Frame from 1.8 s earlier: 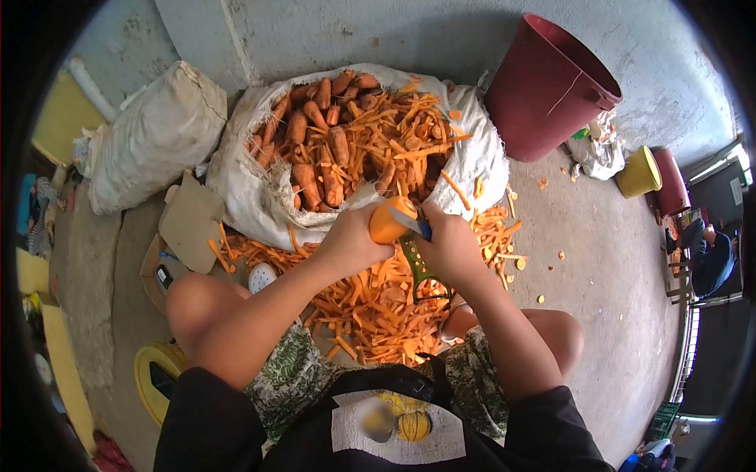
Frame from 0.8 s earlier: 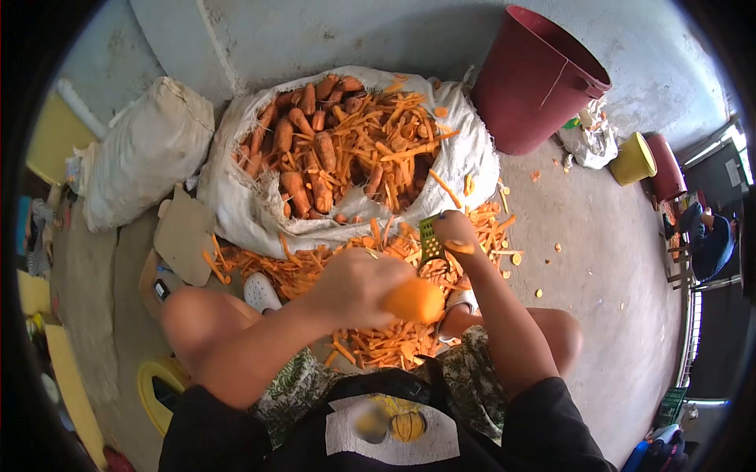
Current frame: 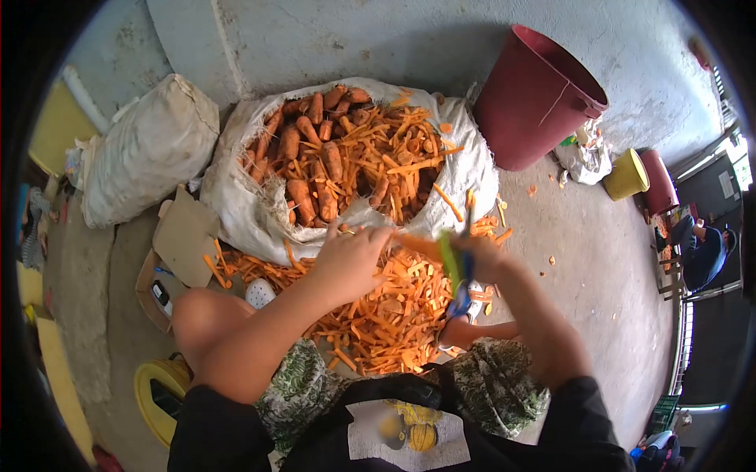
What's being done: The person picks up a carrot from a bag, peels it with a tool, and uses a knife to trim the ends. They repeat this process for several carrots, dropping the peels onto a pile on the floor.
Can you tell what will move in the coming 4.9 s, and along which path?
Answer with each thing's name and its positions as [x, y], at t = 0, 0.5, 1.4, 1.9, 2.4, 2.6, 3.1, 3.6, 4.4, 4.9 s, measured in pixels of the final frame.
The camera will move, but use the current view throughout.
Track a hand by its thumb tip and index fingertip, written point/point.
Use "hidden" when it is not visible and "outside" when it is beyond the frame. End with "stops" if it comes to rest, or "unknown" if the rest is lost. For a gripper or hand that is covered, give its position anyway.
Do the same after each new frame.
slender carrot: hidden hidden hidden hidden hidden hidden hidden hidden [428, 239] [420, 314]
green grater-peeler: [452, 268] [576, 140] [514, 238] [499, 232] [498, 236] [496, 235] [492, 239] [489, 241] [493, 227] [493, 246]
blue-handled knife: [468, 227] [606, 142] [533, 218] [512, 211] [510, 214] [508, 213] [502, 220] [497, 223] [519, 199] [528, 228]
left hand: [377, 270]/[384, 229] [366, 263]/[357, 251] [320, 232]/[316, 228] [302, 228]/[297, 227] [286, 216]/[276, 211] [293, 209]/[288, 202] [289, 211]/[285, 204] [286, 216]/[283, 217] [428, 194]/[438, 211] [430, 272]/[441, 284]
right hand: [450, 238]/[441, 243] [599, 121]/[584, 115] [520, 214]/[521, 222] [499, 209]/[502, 218] [498, 213]/[502, 221] [495, 213]/[498, 221] [491, 219]/[497, 225] [486, 221]/[494, 226] [503, 194]/[498, 206] [515, 214]/[500, 228]

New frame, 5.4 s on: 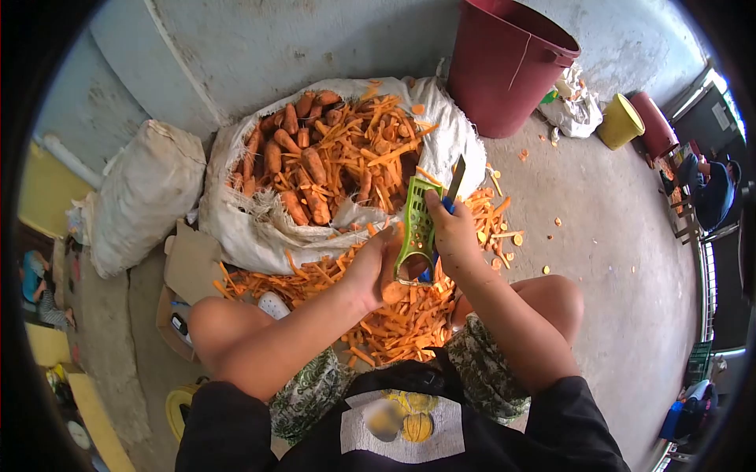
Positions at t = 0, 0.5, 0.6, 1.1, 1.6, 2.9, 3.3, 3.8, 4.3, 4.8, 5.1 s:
slender carrot: [392, 264] [393, 280] [391, 281] [386, 289] [376, 286] [378, 280] [375, 280] [374, 280] [366, 273] [373, 284] [384, 285]
green grater-peeler: [417, 227] [402, 238] [400, 239] [451, 186] [382, 240] [427, 189] [378, 236] [377, 243] [387, 224] [373, 246] [442, 184]
blue-handled knife: [451, 196] [433, 205] [430, 206] [485, 177] [411, 208] [458, 179] [412, 207] [404, 215] [425, 196] [398, 221] [474, 174]
left hand: [392, 227]/[415, 234] [392, 235]/[413, 239] [389, 234]/[410, 239] [396, 254]/[419, 270] [375, 236]/[395, 240] [383, 252]/[398, 269] [368, 238]/[388, 250] [372, 244]/[388, 252] [368, 241]/[385, 257] [366, 243]/[385, 246] [383, 260]/[398, 270]
right hand: [429, 191]/[422, 205] [410, 205]/[406, 214] [408, 205]/[406, 216] [475, 162]/[469, 173] [389, 206]/[394, 219] [446, 166]/[440, 179] [389, 199]/[392, 215] [390, 204]/[395, 217] [403, 188]/[397, 202] [381, 211]/[389, 222] [466, 161]/[461, 174]

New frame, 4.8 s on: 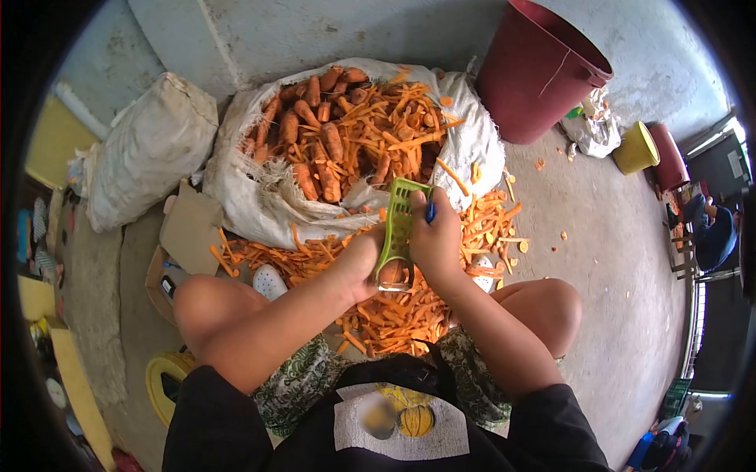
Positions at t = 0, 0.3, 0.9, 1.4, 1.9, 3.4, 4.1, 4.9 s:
slender carrot: [393, 270] [407, 272] [394, 274] [410, 262] [393, 270] [417, 269] [398, 211] [425, 232]
green grater-peeler: [399, 230] [474, 178] [403, 231] [471, 186] [406, 229] [473, 182] [436, 237] [410, 264]
blue-handled knife: [430, 208] [508, 173] [441, 203] [502, 180] [443, 205] [504, 179] [437, 206] [426, 211]
left hand: [392, 226]/[411, 231] [410, 246]/[424, 258] [392, 223]/[416, 230] [410, 235]/[433, 254] [395, 217]/[418, 228] [411, 245]/[432, 264] [405, 218]/[388, 225] [431, 250]/[429, 224]
right hand: [415, 194]/[420, 207] [503, 159]/[494, 171] [418, 194]/[421, 210] [496, 163]/[490, 179] [427, 190]/[423, 199] [498, 163]/[492, 175] [440, 217]/[443, 207] [402, 237]/[395, 230]

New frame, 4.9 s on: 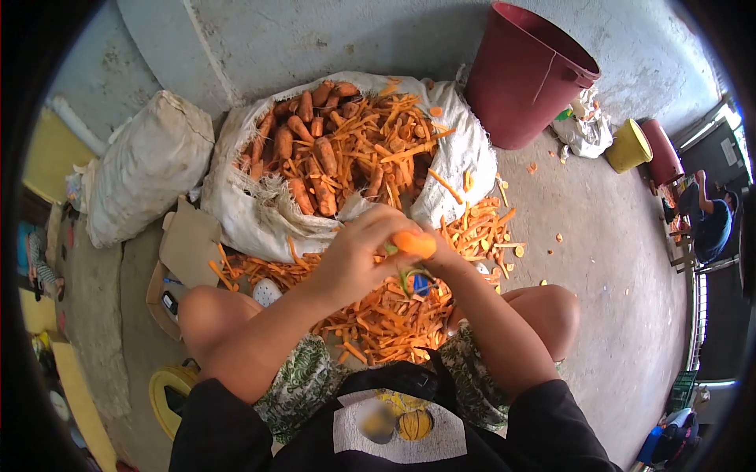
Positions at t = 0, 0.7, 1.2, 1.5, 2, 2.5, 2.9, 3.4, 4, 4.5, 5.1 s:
slender carrot: [412, 243] [384, 217] [404, 229] [411, 252] [384, 256] [608, 46] hidden hidden hidden hidden hidden
green grater-peeler: [403, 274] [413, 262] [423, 265] [445, 233] [534, 203] [522, 194] [516, 210] [450, 222] [444, 216] [441, 221] [439, 223]
blue-handled knife: [416, 222] [407, 228] [424, 223] [455, 203] [571, 177] [556, 168] [544, 185] [460, 200] [453, 196] [449, 201] [446, 204]
left hand: [418, 259]/[416, 235] [391, 245]/[386, 246] [411, 262]/[405, 260] [419, 274]/[412, 256] [388, 272]/[382, 258] [529, 56]/[528, 38] [344, 222]/[337, 225] [325, 195]/[322, 196] [282, 191]/[279, 189] [277, 218]/[261, 210] [275, 217]/[254, 212]
right hand: [394, 248]/[387, 241] [415, 235]/[423, 222] [425, 228]/[431, 217] [452, 205]/[457, 211] [554, 169]/[543, 177] [542, 156]/[536, 173] [531, 174]/[530, 187] [453, 205]/[460, 197] [448, 202]/[451, 191] [444, 206]/[446, 197] [442, 209]/[444, 200]

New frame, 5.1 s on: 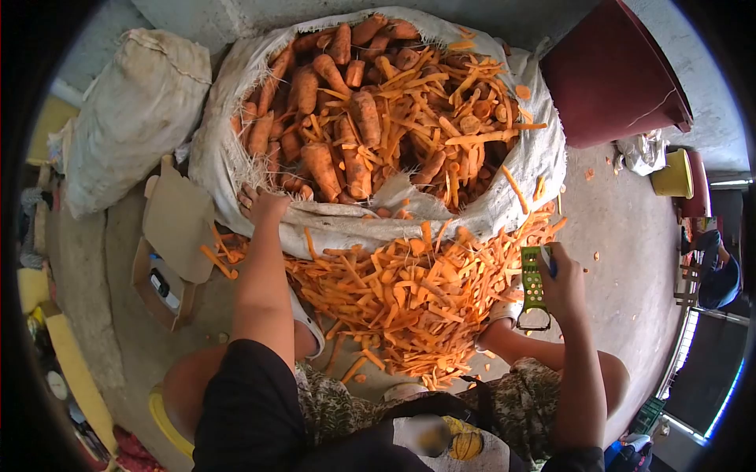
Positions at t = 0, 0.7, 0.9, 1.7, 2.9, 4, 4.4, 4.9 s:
green grater-peeler: [535, 286] [526, 292] [528, 299] [546, 312] [547, 310] [578, 355] [573, 353] [559, 337]
blue-handled knife: [549, 262] [541, 267] [545, 274] [561, 288] [560, 288] [596, 336] [591, 333] [573, 316]
open white sack of carrots: [378, 131] [375, 129] [376, 129] [383, 131] [385, 127] [398, 130] [408, 141] [390, 133]
left hand: [287, 198]/[258, 188] [284, 225]/[267, 212] [278, 229]/[264, 224] [256, 186]/[236, 210] [217, 156]/[223, 163] [293, 212]/[289, 219] [366, 253]/[352, 268] [253, 227]/[242, 227]
right hand: [543, 268]/[548, 254] [535, 274]/[540, 258] [540, 284]/[544, 264] [555, 297]/[563, 284] [556, 292]/[562, 277] [592, 336]/[597, 326] [584, 342]/[593, 320] [568, 325]/[576, 306]

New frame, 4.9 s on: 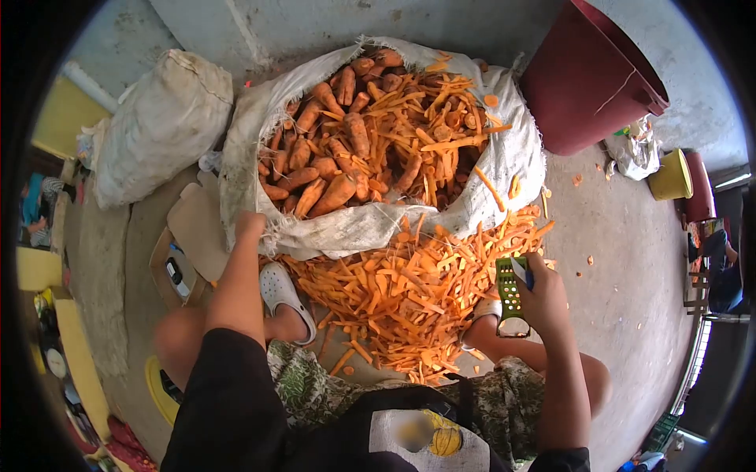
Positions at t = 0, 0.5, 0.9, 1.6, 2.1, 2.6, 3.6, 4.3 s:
large fat carrot: [335, 195] [335, 195] [335, 195] [335, 195] [335, 195] [346, 181] [458, 373] [461, 365]
green grater-peeler: [512, 295] [500, 285] [508, 291] [504, 282] [500, 283] [499, 284] [503, 321] [489, 293]
blue-handled knife: [523, 274] [511, 265] [520, 270] [517, 260] [511, 263] [507, 266] [561, 296] [530, 280]
left hand: [259, 217]/[251, 218] [266, 191]/[263, 199] [257, 154]/[264, 165] [257, 153]/[261, 158] [297, 180]/[293, 156] [348, 201]/[340, 174] [452, 308]/[476, 317] [466, 301]/[487, 317]
right hand: [519, 283]/[524, 263] [508, 272]/[512, 253] [516, 276]/[520, 262] [511, 268]/[518, 247] [508, 272]/[514, 252] [507, 271]/[516, 259] [540, 288]/[521, 299] [525, 273]/[524, 278]

